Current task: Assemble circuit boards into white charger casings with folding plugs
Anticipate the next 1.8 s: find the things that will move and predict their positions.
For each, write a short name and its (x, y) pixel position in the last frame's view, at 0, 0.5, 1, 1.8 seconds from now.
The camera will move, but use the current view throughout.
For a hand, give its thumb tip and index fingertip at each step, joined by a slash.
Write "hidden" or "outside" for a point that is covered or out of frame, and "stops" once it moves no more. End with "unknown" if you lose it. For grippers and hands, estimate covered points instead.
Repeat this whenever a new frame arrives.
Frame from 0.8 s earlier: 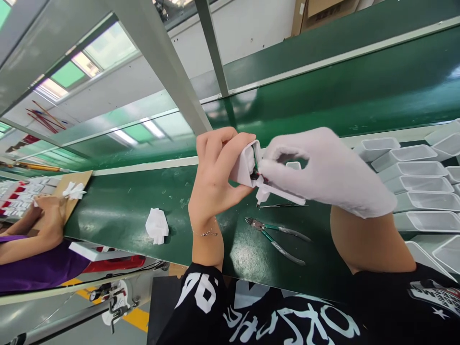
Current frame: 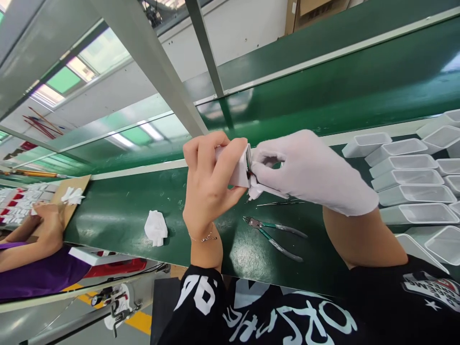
left hand: (244, 170)/(252, 147) (259, 172)/(256, 143) (258, 174)/(256, 142) (247, 173)/(252, 147)
right hand: (265, 168)/(282, 175) (266, 145)/(273, 159) (262, 152)/(276, 166) (255, 160)/(270, 167)

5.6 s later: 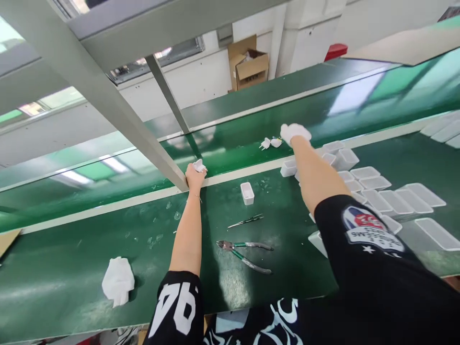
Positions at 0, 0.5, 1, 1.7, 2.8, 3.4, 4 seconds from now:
white charger casing with board and plug: (199, 167) (199, 167) (188, 171) (175, 180) stops
white charger casing: (247, 194) (247, 194) (247, 194) (247, 190) (240, 201) (226, 224) (224, 223)
circuit board with wired white plug: (274, 143) (260, 147) (260, 148) (260, 152) (272, 203) (257, 224) (249, 225)
left hand: (203, 167)/(197, 166) (202, 167)/(197, 166) (209, 176)/(193, 162) (253, 203)/(247, 185) (240, 218)/(245, 185) (230, 231)/(230, 207) (233, 228)/(228, 204)

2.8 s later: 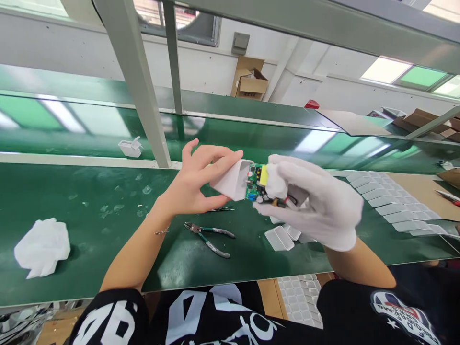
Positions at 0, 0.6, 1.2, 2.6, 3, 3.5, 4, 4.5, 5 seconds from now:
white charger casing: (231, 179) (223, 188) (219, 189) (223, 190) (226, 191) (226, 189) (229, 189) (230, 190) (233, 190)
circuit board with wired white plug: (264, 182) (251, 194) (245, 192) (248, 194) (248, 194) (247, 193) (249, 193) stops
left hand: (226, 195)/(246, 161) (222, 197)/(244, 165) (224, 197)/(242, 162) (230, 203)/(248, 166) (232, 201)/(250, 168) (234, 200)/(251, 165) (236, 204)/(250, 168) (236, 203)/(254, 167) (239, 206)/(256, 169)
right hand: (261, 209)/(267, 201) (254, 213)/(252, 188) (248, 210)/(248, 184) (251, 204)/(245, 190) (252, 203)/(244, 189) (257, 199)/(248, 185) (258, 199)/(249, 186) (261, 204)/(246, 186) (270, 200)/(257, 151)

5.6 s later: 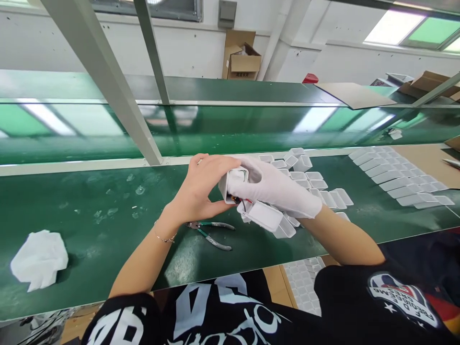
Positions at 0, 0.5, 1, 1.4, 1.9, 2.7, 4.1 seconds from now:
white charger casing: (232, 185) (237, 185) (159, 206) (165, 189) (175, 191) (196, 193) (209, 204)
circuit board with wired white plug: (237, 183) (238, 185) (181, 186) (150, 187) (166, 190) (198, 196) (212, 207)
left hand: (236, 195)/(244, 171) (245, 200)/(249, 171) (164, 213)/(153, 195) (176, 207)/(167, 190) unknown
right hand: (227, 193)/(215, 173) (251, 153)/(223, 152) (264, 231)/(240, 223) (219, 250)/(212, 240) (224, 246)/(213, 239) (208, 198)/(208, 203) (207, 209)/(199, 190)

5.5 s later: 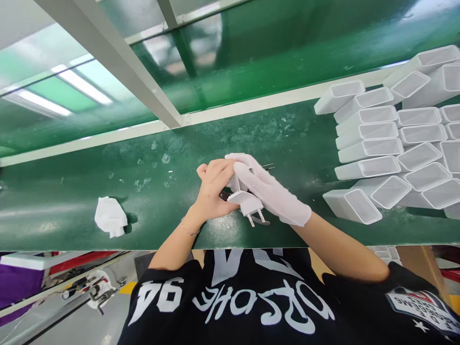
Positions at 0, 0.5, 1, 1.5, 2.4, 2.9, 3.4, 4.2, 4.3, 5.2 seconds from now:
white charger casing: (238, 179) (243, 178) (243, 183) (242, 181) (236, 181) (243, 179) (239, 176) (208, 156) (209, 156) (186, 97)
left hand: (240, 190)/(244, 169) (244, 193)/(246, 169) (249, 199)/(247, 167) (246, 194)/(244, 166) (242, 193)/(242, 171) (244, 199)/(244, 169) (246, 197)/(236, 163) (189, 150)/(224, 158) (188, 150)/(223, 159) (214, 137)/(209, 126)
right hand: (236, 166)/(224, 163) (229, 182)/(227, 159) (244, 164)/(229, 161) (260, 143)/(227, 160) (237, 161)/(228, 175) (233, 184)/(221, 157) (247, 156)/(235, 138) (256, 150)/(233, 147) (251, 153)/(231, 149) (232, 171)/(229, 165)

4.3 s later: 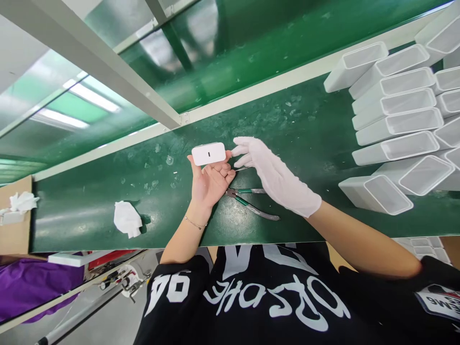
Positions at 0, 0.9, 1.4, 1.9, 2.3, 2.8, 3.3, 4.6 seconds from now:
white charger casing: (208, 154) (178, 96) stops
left hand: (188, 150)/(224, 155) (212, 134)/(207, 123) (222, 164)/(224, 178) (219, 162)/(223, 168) (208, 153)/(213, 148) (224, 158)/(225, 164) (208, 146)/(212, 154) (249, 185)/(240, 192)
right hand: (250, 148)/(230, 145) (234, 167)/(232, 161) (242, 159)/(231, 140) (239, 165)/(228, 140) (239, 165)/(229, 141) (237, 171)/(223, 151) (237, 170)/(225, 148) (238, 158)/(240, 125)

